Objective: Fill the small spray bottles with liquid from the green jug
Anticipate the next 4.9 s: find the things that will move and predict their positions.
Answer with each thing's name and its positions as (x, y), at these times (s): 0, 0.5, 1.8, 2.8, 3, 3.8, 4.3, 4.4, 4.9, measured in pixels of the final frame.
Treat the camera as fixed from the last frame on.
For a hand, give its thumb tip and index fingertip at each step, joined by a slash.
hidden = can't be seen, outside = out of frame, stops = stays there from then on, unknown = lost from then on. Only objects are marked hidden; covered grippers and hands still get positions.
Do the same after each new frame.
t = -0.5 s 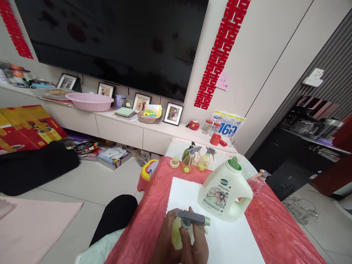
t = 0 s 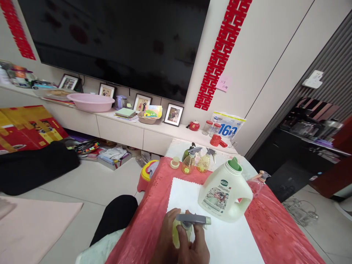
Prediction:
small yellow translucent bottle: hidden (180, 234) (181, 235) (182, 232) (184, 231) (184, 229) (185, 206) (185, 205) (188, 201)
grey trigger spray head: (193, 220) (189, 217) (192, 216) (193, 211) (195, 209) (241, 222) (208, 249) stops
right hand: (182, 224)/(189, 214) (185, 224)/(184, 213) (191, 228)/(193, 212) (187, 224)/(193, 210) (191, 226)/(193, 211) (241, 235)/(240, 222) (223, 256)/(216, 244) (224, 254)/(218, 241) (254, 213)/(264, 205)

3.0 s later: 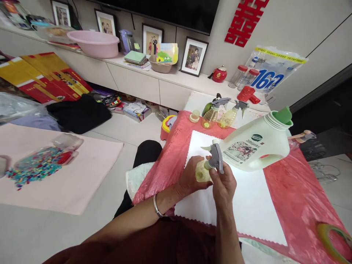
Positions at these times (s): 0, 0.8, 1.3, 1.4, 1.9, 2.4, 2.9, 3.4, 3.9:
small yellow translucent bottle: (202, 171) (203, 170) (205, 154) (205, 153) (207, 151) stops
grey trigger spray head: (216, 158) (269, 175) (222, 186) stops
large pale green jug: (255, 144) (255, 144) (255, 144) (255, 144) (255, 144) (254, 144) (263, 153) (270, 163) (279, 176)
left hand: (215, 182)/(208, 167) (212, 183)/(202, 158) (216, 165)/(203, 143) (216, 164)/(203, 142) (213, 160)/(205, 140) stops
right hand: (211, 169)/(214, 159) (264, 184)/(265, 174) (236, 192)/(231, 183) (238, 191)/(233, 183) (283, 170)/(297, 164) (261, 153)/(266, 152) (276, 161)/(283, 165) unknown

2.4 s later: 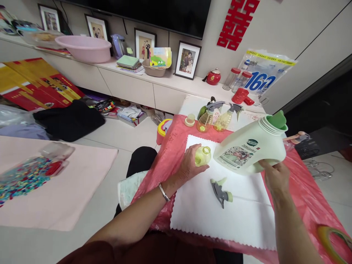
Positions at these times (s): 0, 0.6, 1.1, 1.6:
large pale green jug: (251, 148) (260, 158) (268, 169) (278, 183)
right hand: (258, 156)/(263, 154) (273, 164)/(280, 168) unknown

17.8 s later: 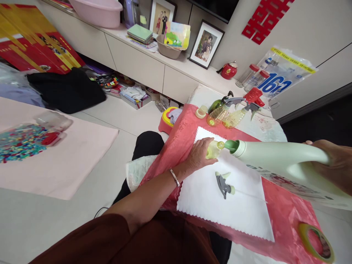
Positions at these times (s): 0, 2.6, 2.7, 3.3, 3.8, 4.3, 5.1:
large pale green jug: hidden hidden hidden hidden (269, 143) (262, 143) (263, 144)
left hand: (216, 161)/(215, 139) (216, 160)/(215, 139) (216, 161)/(215, 139) (218, 159)/(210, 137) (218, 161)/(207, 138) stops

